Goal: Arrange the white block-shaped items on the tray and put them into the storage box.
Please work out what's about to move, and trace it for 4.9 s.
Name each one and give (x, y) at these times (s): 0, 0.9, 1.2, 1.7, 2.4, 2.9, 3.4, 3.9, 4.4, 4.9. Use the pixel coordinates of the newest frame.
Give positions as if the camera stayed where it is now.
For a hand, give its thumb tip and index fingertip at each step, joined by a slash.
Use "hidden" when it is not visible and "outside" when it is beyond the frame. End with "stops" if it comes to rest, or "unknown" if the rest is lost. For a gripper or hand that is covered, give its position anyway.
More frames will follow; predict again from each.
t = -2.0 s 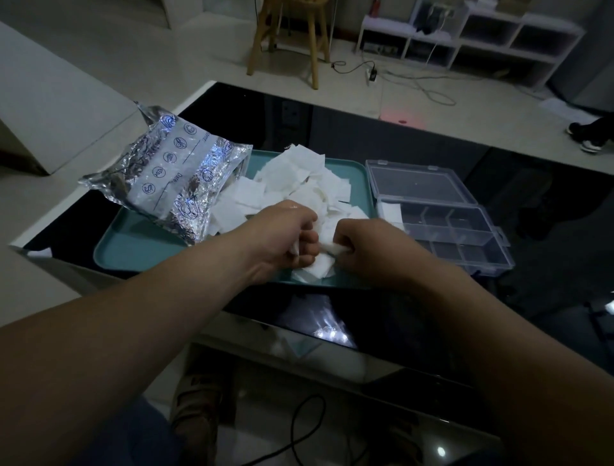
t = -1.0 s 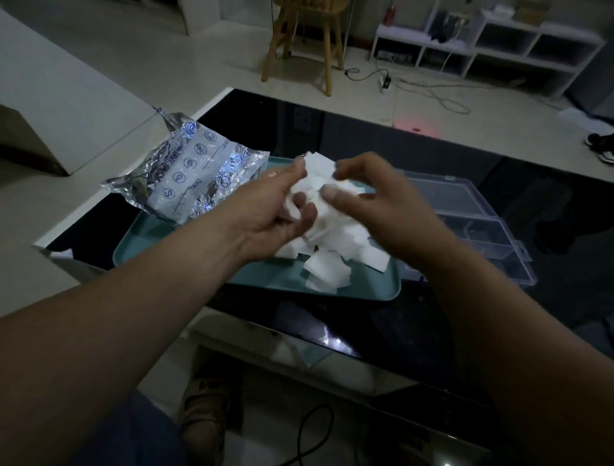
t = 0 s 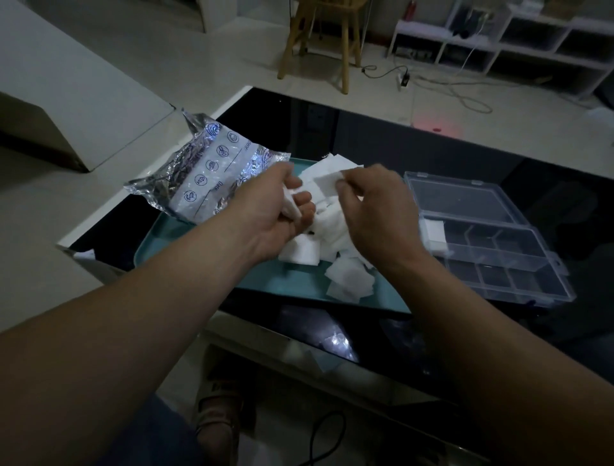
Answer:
stack of white cotton pads: (290, 204) (289, 200) (288, 200) (291, 206) (319, 229) (322, 227) (318, 218) (329, 219) (336, 225) (339, 228)
left hand: (295, 168)/(303, 184) (307, 172)/(304, 176) (304, 180)/(300, 180) (304, 183)/(305, 184) (331, 192)/(338, 199) (327, 187)/(337, 197) (332, 179)/(332, 186) (331, 174)/(361, 201) (344, 180)/(369, 206) (344, 192)/(377, 216)
right hand: (346, 179)/(340, 188) (370, 178)/(370, 181) (330, 235)/(329, 204) (325, 224)/(327, 222) (353, 184)/(351, 194) (344, 195)/(349, 206) (362, 187)/(363, 203) (319, 249)/(339, 223) (316, 254)/(343, 224) (326, 256)/(352, 227)

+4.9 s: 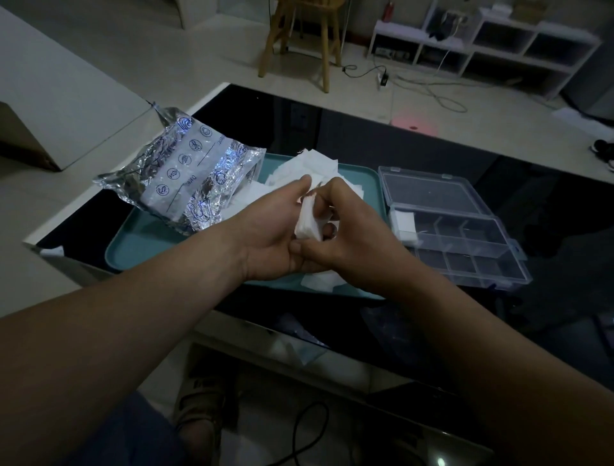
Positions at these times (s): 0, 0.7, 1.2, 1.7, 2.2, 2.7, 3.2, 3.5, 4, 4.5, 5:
stack of white cotton pads: (309, 218) (371, 205) (429, 218) (427, 228) stops
stack of white cotton pads: hidden hidden hidden hidden hidden hidden hidden (318, 214) (319, 215) (320, 210) (280, 193)
left hand: (314, 184)/(345, 207) (363, 202)/(375, 190) (405, 234)/(410, 221) (407, 233)/(410, 218) (290, 223)/(290, 209) (313, 222)/(292, 210) (300, 210)/(298, 204) (317, 233)/(301, 220) (313, 228)/(306, 202) (324, 226)/(313, 203) (290, 182)/(300, 175)
right hand: (297, 246)/(321, 217) (372, 207)/(380, 204) (437, 223)/(443, 218) (434, 231)/(441, 232) (335, 216)/(338, 213) (337, 218)/(330, 207) (345, 215)/(340, 210) (341, 219)/(336, 215) (343, 212)/(339, 213) (332, 208)/(329, 216) (343, 203)/(340, 199)

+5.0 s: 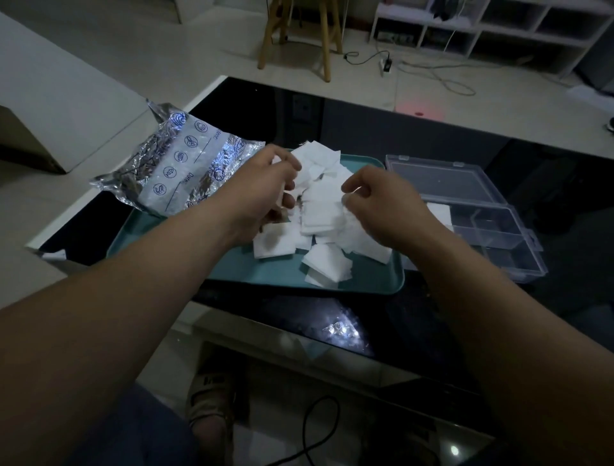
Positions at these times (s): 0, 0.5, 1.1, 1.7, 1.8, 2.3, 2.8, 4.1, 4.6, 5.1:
stack of white cotton pads: (280, 187) (277, 206) (298, 187) (305, 205) (305, 207) (304, 220) (310, 219) (304, 211) (304, 212) (297, 205)
left hand: (290, 176)/(300, 167) (300, 184)/(300, 185) (324, 175)/(321, 190) (313, 173)/(334, 191) (311, 174)/(330, 192) (316, 181)/(328, 194) (321, 179)/(334, 207) (310, 183)/(323, 188) (308, 191)/(318, 190) (293, 190)/(304, 189)
right hand: (346, 195)/(343, 191) (317, 234)/(318, 207) (333, 184)/(341, 212) (306, 227)/(326, 209) (306, 226)/(324, 208) (331, 198)/(343, 203) (309, 212)/(324, 217) (333, 185)/(345, 205) (312, 206)/(322, 221) (298, 211)/(302, 210)

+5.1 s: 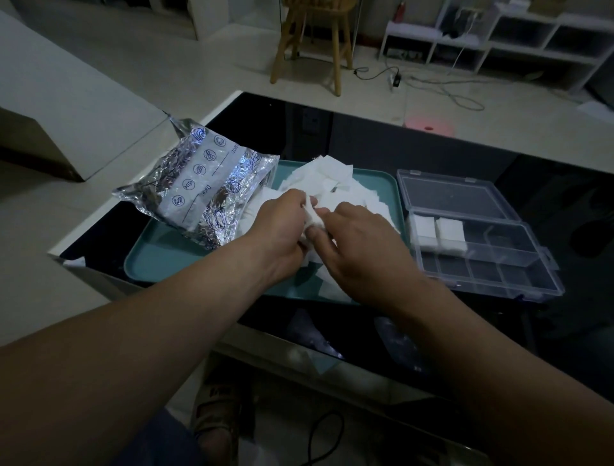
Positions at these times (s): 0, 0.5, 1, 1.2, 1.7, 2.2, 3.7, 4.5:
stack of white cotton pads: (312, 218) (318, 220) (323, 220) (322, 222) (329, 229) (334, 222) (387, 221) (490, 209)
left hand: (307, 204)/(318, 203) (327, 190)/(330, 189) (325, 191)/(331, 188) (318, 183)/(339, 204) (325, 183)/(352, 205) (333, 196)/(355, 206) (377, 211)/(390, 208) (455, 214)/(452, 195)
right hand: (313, 225)/(316, 224) (327, 206)/(336, 216) (321, 220)/(338, 229) (306, 249)/(331, 227) (319, 237)/(339, 224) (337, 228)/(351, 214) (393, 218)/(395, 229) (492, 206)/(502, 201)

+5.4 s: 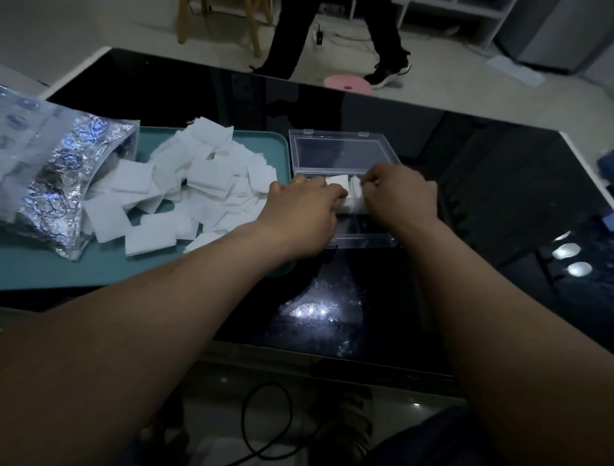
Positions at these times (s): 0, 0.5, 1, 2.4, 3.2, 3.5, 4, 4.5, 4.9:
stack of white cotton pads: (357, 192) (363, 193) (370, 194) stops
stack of white cotton pads: hidden (212, 253) (212, 248) (201, 212) (190, 209) (197, 211) (185, 211) (190, 215) (196, 211)
left hand: (330, 207)/(342, 191) (208, 163)/(224, 155) (205, 261)/(210, 228) (209, 187)/(233, 194) (196, 165)/(235, 187) (203, 162)/(234, 188) (197, 156)/(231, 189) (194, 154)/(230, 190) (206, 165)/(233, 184)
right hand: (373, 179)/(365, 180) (301, 165)/(297, 169) (208, 255)/(237, 241) (186, 242)/(207, 188) (181, 229)/(208, 205) (185, 237)/(207, 201) (178, 239)/(213, 206) (165, 250)/(192, 208) (177, 233)/(208, 198)

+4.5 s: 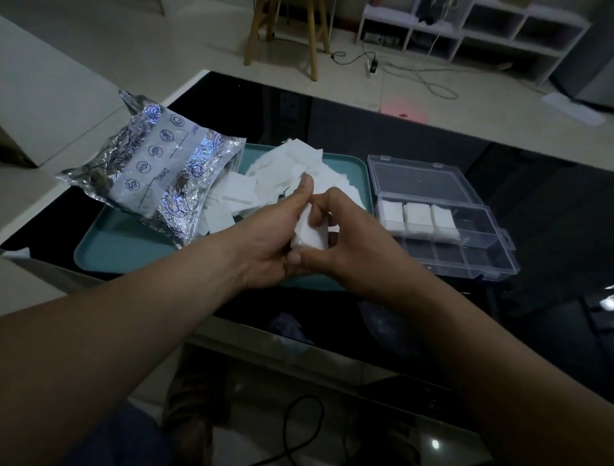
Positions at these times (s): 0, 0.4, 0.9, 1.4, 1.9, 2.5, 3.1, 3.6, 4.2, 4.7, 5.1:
stack of white cotton pads: (310, 229) (317, 226) (309, 226) (312, 212) (307, 209) (290, 203) (376, 207) (434, 201) (485, 214) (478, 217) hidden
left hand: (316, 176)/(341, 210) (329, 187)/(351, 206) (315, 184)/(344, 207) (314, 180)/(343, 205) (311, 193)/(324, 185) (298, 186)/(299, 182) (392, 194)/(398, 185) (427, 204)/(445, 180) (449, 228)/(453, 216) (475, 233)/(469, 223) (470, 239)/(465, 224)
right hand: (288, 258)/(315, 224) (298, 244)/(325, 216) (301, 256)/(323, 225) (300, 230)/(324, 220) (318, 196)/(325, 181) (334, 221)/(347, 202) (395, 204)/(381, 207) (444, 203)/(446, 194) (502, 214)/(504, 202) (482, 222)/(495, 212) (475, 223)/(474, 219)

